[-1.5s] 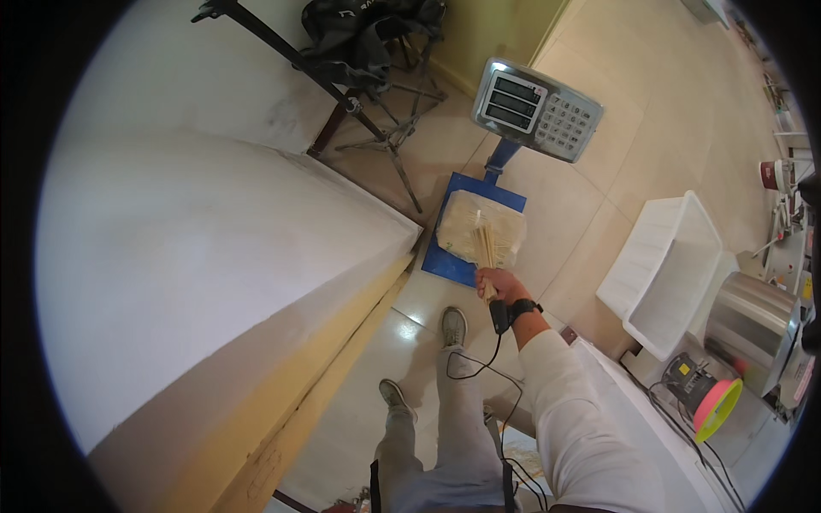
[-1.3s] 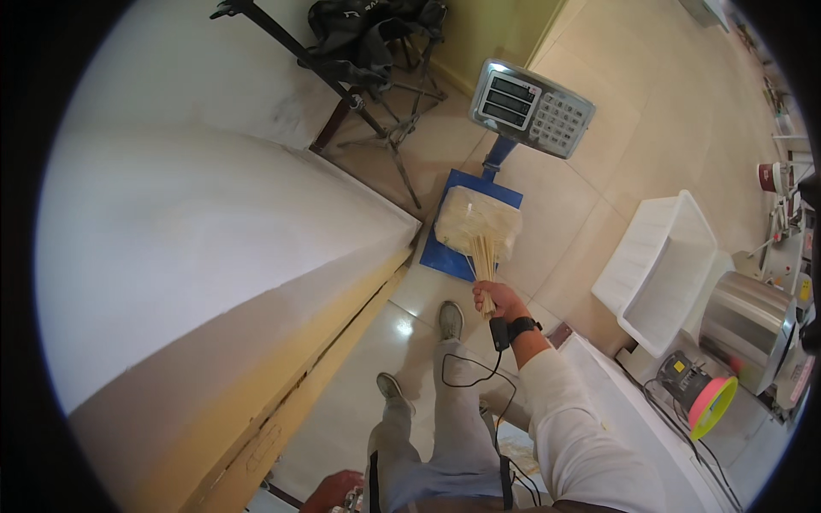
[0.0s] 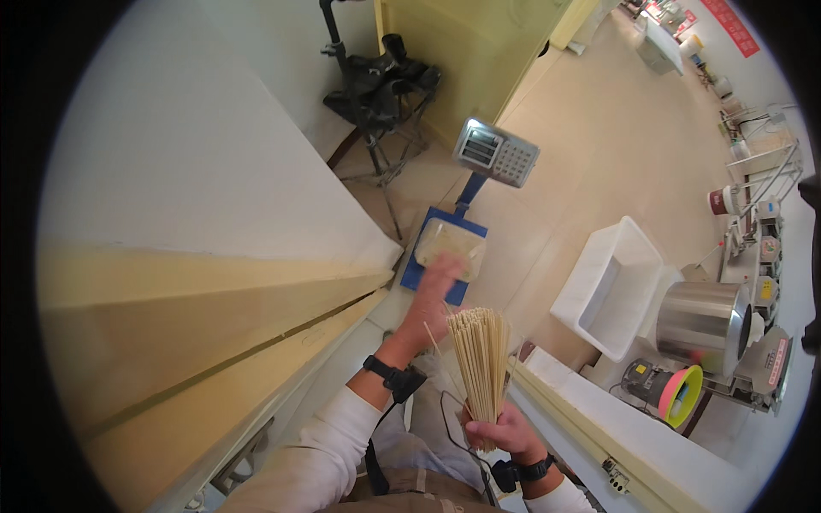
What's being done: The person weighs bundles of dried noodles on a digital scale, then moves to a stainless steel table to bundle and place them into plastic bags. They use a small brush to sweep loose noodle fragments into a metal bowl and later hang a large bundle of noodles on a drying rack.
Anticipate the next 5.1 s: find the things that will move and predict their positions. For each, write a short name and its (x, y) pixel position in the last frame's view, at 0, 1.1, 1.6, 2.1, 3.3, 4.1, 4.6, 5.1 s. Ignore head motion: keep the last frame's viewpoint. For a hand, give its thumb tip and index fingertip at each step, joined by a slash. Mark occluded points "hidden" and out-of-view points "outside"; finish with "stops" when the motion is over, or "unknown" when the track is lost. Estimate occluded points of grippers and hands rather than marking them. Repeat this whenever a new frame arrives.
bundle of dried noodles: (481, 382) (415, 332) (406, 346) (408, 338) (405, 336) (411, 333) (417, 326) (408, 333)
left hand: (463, 300)/(463, 275) (430, 334)/(427, 331) (419, 351)/(415, 346) (422, 342)/(418, 337) (419, 340)/(415, 336) (424, 338)/(422, 333) (431, 331)/(428, 325) (423, 336)/(419, 331)
right hand: (469, 424)/(470, 423) (452, 283)/(451, 281) (458, 256)/(458, 256) (460, 257)/(460, 256) (465, 256)/(465, 255) (463, 247)/(464, 248) (465, 249)/(465, 251) (453, 248)/(453, 252)

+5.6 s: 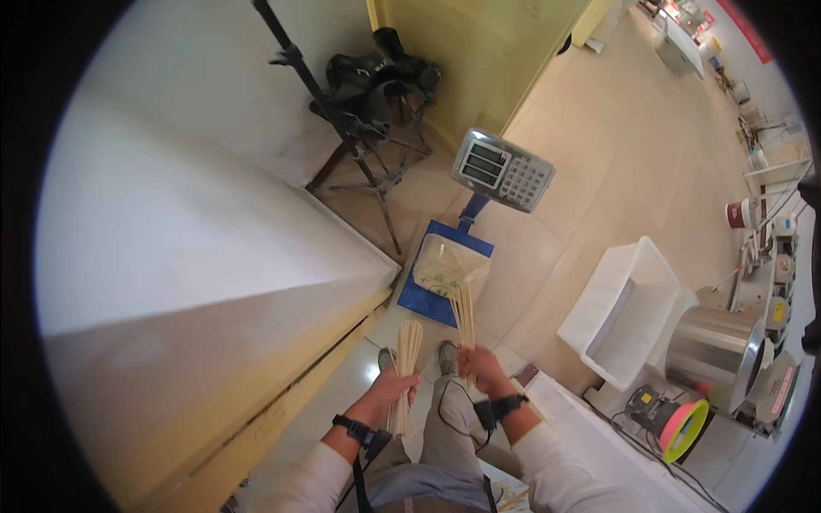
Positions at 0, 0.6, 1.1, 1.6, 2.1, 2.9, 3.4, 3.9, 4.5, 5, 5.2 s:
bundle of dried noodles: (404, 376) (449, 399) (439, 428) (387, 474) outside outside outside outside (166, 488) (168, 481) hidden
small handful of dried noodles: (466, 333) (479, 396) hidden hidden hidden hidden hidden hidden hidden hidden hidden
left hand: (421, 378)/(420, 372) (458, 389)/(478, 383) (444, 430)/(465, 415) (410, 492)/(416, 471) outside outside outside outside outside outside outside
right hand: (461, 347)/(459, 352) (471, 423)/(469, 428) (455, 437)/(455, 439) (429, 487)/(435, 457) outside outside outside outside (172, 493)/(170, 490) (179, 490)/(169, 482) (176, 503)/(170, 496)

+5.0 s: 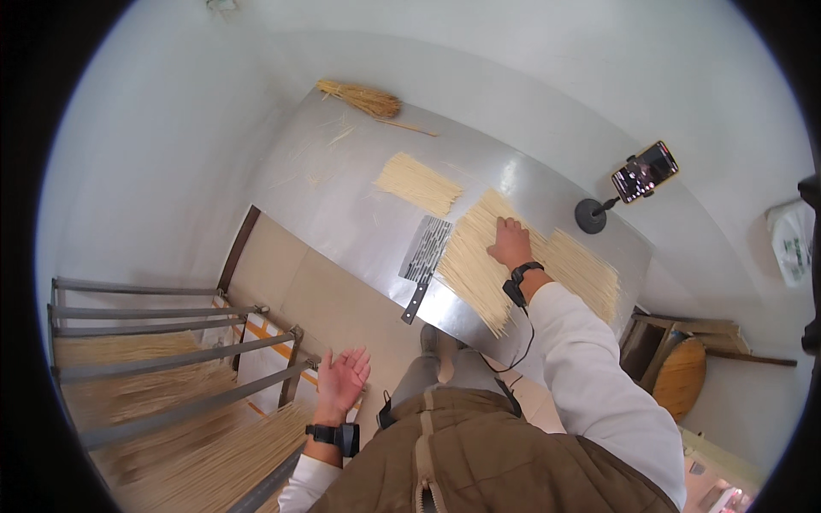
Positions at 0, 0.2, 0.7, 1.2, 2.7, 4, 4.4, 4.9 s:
clear plastic bag with green print: (792, 244) (792, 244) (792, 244) (792, 244) (816, 259) (362, 389) (338, 377) (359, 375)
left hand: (328, 347)/(349, 350) (352, 310)/(369, 314) (434, 279)/(443, 285) (403, 321)/(412, 322) (520, 343)/(529, 340) (332, 372)/(340, 373) (314, 351)/(316, 345) (350, 351)/(349, 360)
right hand: (494, 245)/(502, 222) (508, 260)/(517, 245) (721, 358)/(718, 363) (768, 255)/(777, 251) (784, 288)/(784, 289) (442, 373)/(429, 381) (389, 373)/(397, 376) (368, 361)/(384, 361)

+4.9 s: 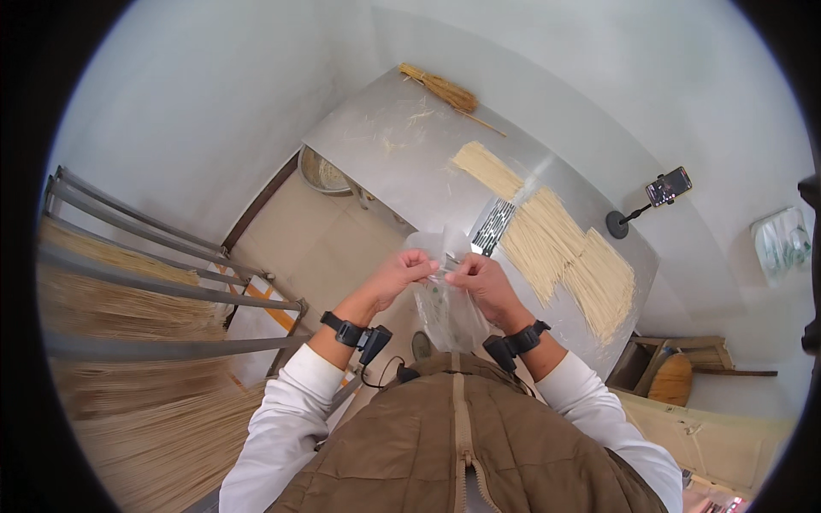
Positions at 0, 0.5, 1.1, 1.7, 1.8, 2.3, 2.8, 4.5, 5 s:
clear plastic bag with green print: (443, 285) (426, 257) (444, 245) (465, 107) (443, 165) (474, 217) (541, 144) (553, 148) (553, 148)
cleaver with striped blade: (491, 228) (491, 228) (491, 228) (491, 228) (491, 228) (491, 228) (491, 228) (480, 226) (491, 210)
bundle of dried noodles: (488, 169) (488, 169) (488, 169) (488, 169) (488, 169) (488, 169) (488, 169) (477, 192) (478, 195)
left hand: (435, 262)/(427, 274) (329, 290)/(322, 293) (413, 230)/(413, 218) (318, 174)/(320, 156) (345, 196)/(348, 189) (402, 178)/(406, 177) (493, 113)/(484, 112) (461, 192)/(471, 185) (463, 195)/(469, 188)
right hand: (448, 277)/(462, 279) (522, 240)/(520, 241) (473, 205)/(473, 220) (574, 202)/(575, 175) (533, 252)/(526, 241) (551, 231)/(546, 224) (609, 169)/(587, 168) (447, 269)/(455, 271) (467, 252)/(467, 259)

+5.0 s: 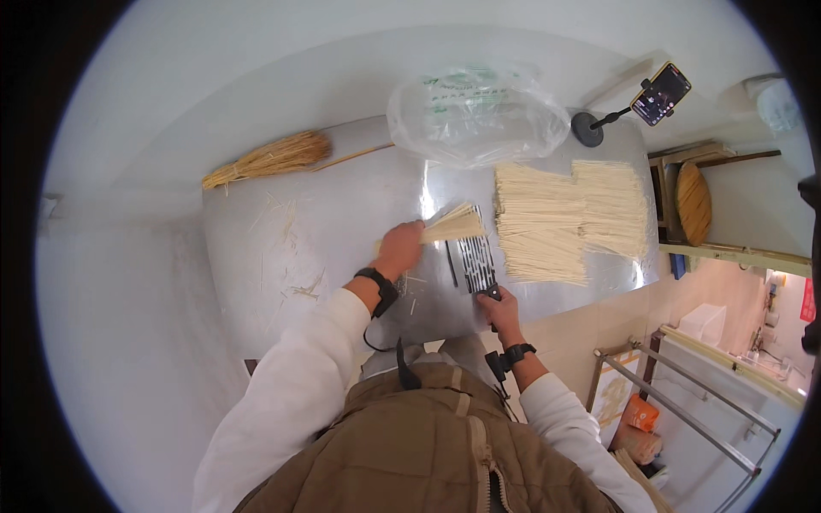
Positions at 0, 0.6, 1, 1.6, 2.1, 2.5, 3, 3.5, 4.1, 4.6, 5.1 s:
cleaver with striped blade: (476, 260) (451, 236) (451, 236) (451, 236) (451, 236) (451, 236) (474, 255) (508, 297) (568, 292) (570, 274) (572, 275)
bundle of dried noodles: (434, 231) (449, 260) (456, 240) (453, 269) (508, 105) (479, 117) (466, 122) stops
bundle of dried noodles: hidden hidden hidden hidden hidden hidden hidden (544, 253) (544, 253) (548, 225) (547, 215)
left hand: (418, 243)/(417, 231) (443, 285)/(446, 267) (454, 268)/(441, 232) (451, 290)/(452, 307) (409, 137)/(385, 141) (408, 142)/(393, 129) (390, 220)/(373, 202) (495, 256)/(495, 225) (513, 254)/(524, 215) (518, 232)/(520, 203) (518, 213)/(520, 205)
right hand: (479, 296)/(483, 299) (462, 231)/(451, 223) (462, 213)/(454, 219) (474, 229)/(451, 244) (470, 110)/(478, 117) (468, 132)/(465, 118) (496, 308)/(505, 290) (518, 343)/(515, 337) (559, 316)/(558, 327) (563, 292)/(562, 304) (569, 285)/(573, 285)

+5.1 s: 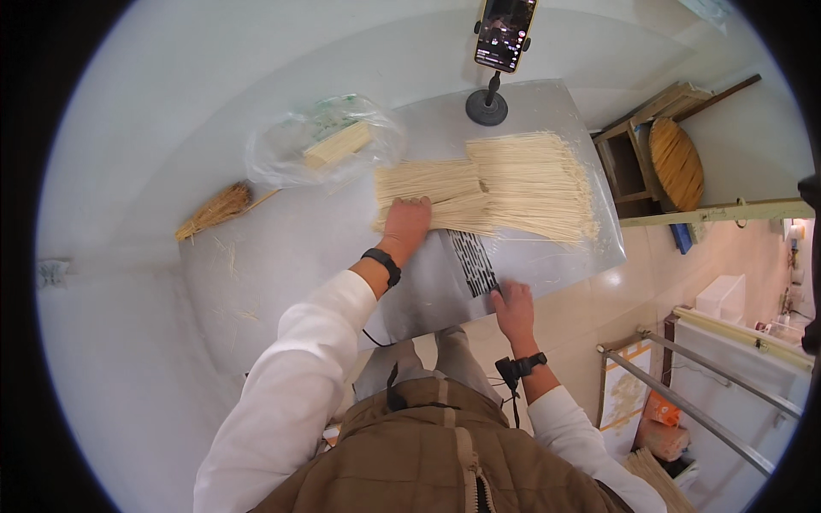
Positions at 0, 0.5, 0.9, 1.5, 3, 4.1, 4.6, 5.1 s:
bundle of dried noodles: (439, 214) (451, 248) (453, 275) (394, 258) (361, 268) (321, 248) (320, 222) (331, 250)
left hand: (419, 218)/(420, 210) (421, 259)/(425, 246) (462, 240)/(467, 240) (368, 203)/(385, 197) (345, 236)/(354, 242) (343, 247)/(333, 236) (336, 228)/(331, 218) (344, 248)/(335, 230)
right hand: (492, 285)/(501, 284) (448, 236)/(444, 237) (445, 273)/(445, 273) (394, 273)/(394, 266) (361, 272)/(358, 271) (335, 265)/(332, 241) (333, 241)/(337, 224) (340, 250)/(338, 223)

